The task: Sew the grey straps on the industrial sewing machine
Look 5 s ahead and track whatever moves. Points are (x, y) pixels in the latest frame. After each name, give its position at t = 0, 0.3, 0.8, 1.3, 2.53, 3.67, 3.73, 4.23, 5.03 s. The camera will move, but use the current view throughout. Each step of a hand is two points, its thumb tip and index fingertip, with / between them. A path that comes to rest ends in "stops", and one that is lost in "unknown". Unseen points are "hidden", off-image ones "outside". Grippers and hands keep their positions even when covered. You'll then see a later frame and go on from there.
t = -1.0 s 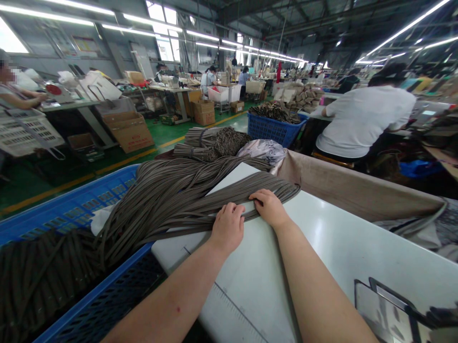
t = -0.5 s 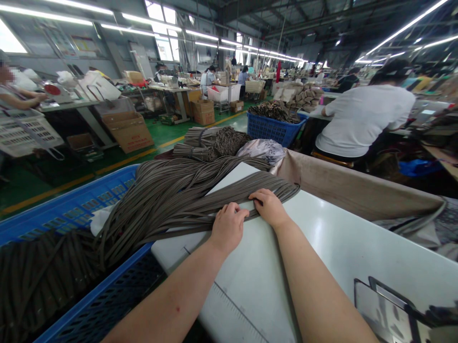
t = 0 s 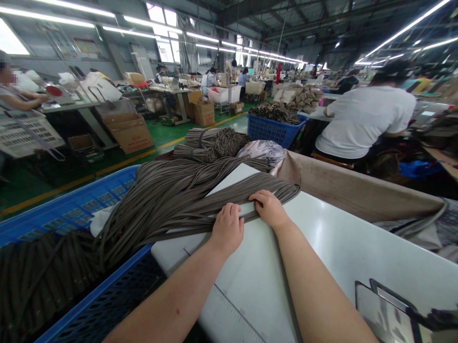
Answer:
right hand: (258, 201)/(248, 200) (250, 203)/(246, 201) (250, 203)/(246, 201) (255, 201)/(244, 200) (246, 200)/(248, 206) unknown

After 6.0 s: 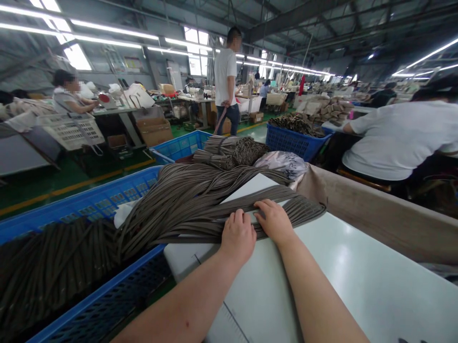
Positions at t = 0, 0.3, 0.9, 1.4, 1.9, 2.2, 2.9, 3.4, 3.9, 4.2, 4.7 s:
left hand: (249, 225)/(249, 218) (249, 225)/(248, 215) (248, 225)/(247, 222) (248, 224)/(244, 204) (249, 225)/(248, 221) (248, 225)/(247, 219) (249, 225)/(248, 221) (248, 224)/(245, 211) (249, 224)/(244, 208) stops
right hand: (256, 213)/(254, 206) (255, 214)/(255, 213) (255, 206)/(251, 204) (256, 205)/(254, 208) (254, 205)/(248, 199) (256, 206)/(250, 202) (256, 204)/(250, 195) (255, 204)/(252, 200) (246, 206)/(247, 195) (247, 205)/(248, 194) (251, 203)/(255, 207)

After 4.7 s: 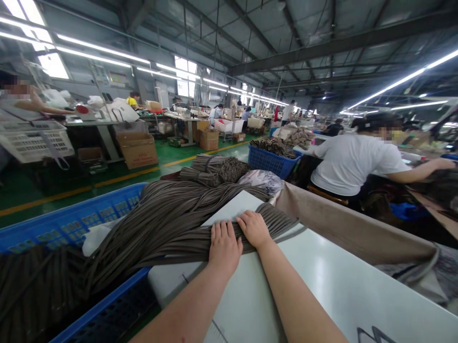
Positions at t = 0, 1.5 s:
right hand: (237, 218)/(240, 223) (254, 291)/(257, 270)

